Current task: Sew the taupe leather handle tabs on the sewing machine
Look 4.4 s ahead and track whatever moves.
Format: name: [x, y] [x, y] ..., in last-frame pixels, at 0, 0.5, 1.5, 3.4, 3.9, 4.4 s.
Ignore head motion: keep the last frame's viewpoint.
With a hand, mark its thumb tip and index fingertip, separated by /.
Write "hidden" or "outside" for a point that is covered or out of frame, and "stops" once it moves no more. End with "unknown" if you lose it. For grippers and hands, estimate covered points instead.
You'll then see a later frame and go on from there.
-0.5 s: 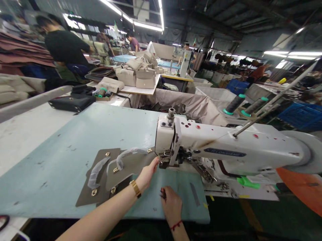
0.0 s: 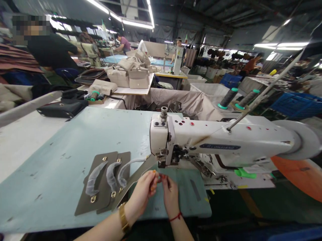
taupe leather panel with plastic-wrapped handle: [136, 177] [134, 178] [155, 194] [151, 182] [149, 174] [150, 172]
small dark thread snips: [168, 183] [156, 168] [165, 168] [164, 171] [168, 167] [167, 165]
right hand: [165, 176]/[159, 178] [153, 162]/[149, 168] [158, 170]/[161, 175] [157, 167]/[156, 169] [161, 162]/[160, 170] [162, 162]/[161, 171]

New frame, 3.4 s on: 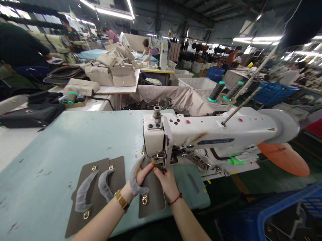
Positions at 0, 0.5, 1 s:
taupe leather panel with plastic-wrapped handle: [150, 185] [147, 177] [148, 175]
right hand: [155, 168]/[154, 170] [158, 163]/[158, 171] [159, 163]/[159, 171]

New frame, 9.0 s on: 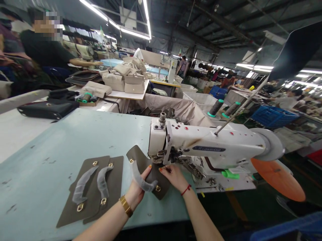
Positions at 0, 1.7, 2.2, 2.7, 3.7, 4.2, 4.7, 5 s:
taupe leather panel with plastic-wrapped handle: [147, 173] [146, 163] [144, 164] [143, 162] [142, 155] [138, 159] [136, 159] [132, 155]
small dark thread snips: [168, 169] [160, 173] [161, 180] [161, 179] [158, 194] [160, 191] [151, 168] [151, 171]
left hand: [152, 167]/[151, 165] [150, 154]/[152, 150] [147, 178]/[151, 181] [149, 176]/[147, 186] [149, 163]/[143, 173] [149, 164]/[152, 169] [141, 161]/[146, 154] [144, 162]/[145, 160]
right hand: [161, 169]/[167, 177] [153, 169]/[153, 175] [153, 176]/[152, 187] [154, 175]/[153, 186] [152, 193]/[150, 199] [155, 186]/[152, 196] [148, 163]/[143, 167] [148, 165]/[143, 170]

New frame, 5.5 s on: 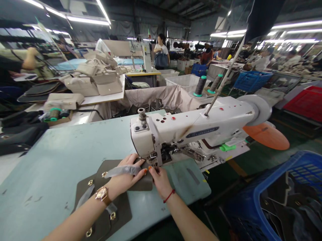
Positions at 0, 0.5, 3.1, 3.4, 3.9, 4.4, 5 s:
taupe leather panel with plastic-wrapped handle: [126, 177] [128, 185] hidden [120, 175] [119, 179] [130, 198] [126, 200]
small dark thread snips: [157, 170] [162, 169] [166, 186] [165, 187] [165, 186] [168, 178] [152, 171]
left hand: [145, 169]/[145, 163] [147, 178]/[147, 163] unknown
right hand: [150, 167]/[148, 174] [154, 169]/[154, 176] [159, 185]/[158, 193] [159, 186]/[158, 194] [159, 187]/[158, 194] [161, 175]/[159, 184] [146, 167]/[145, 178]

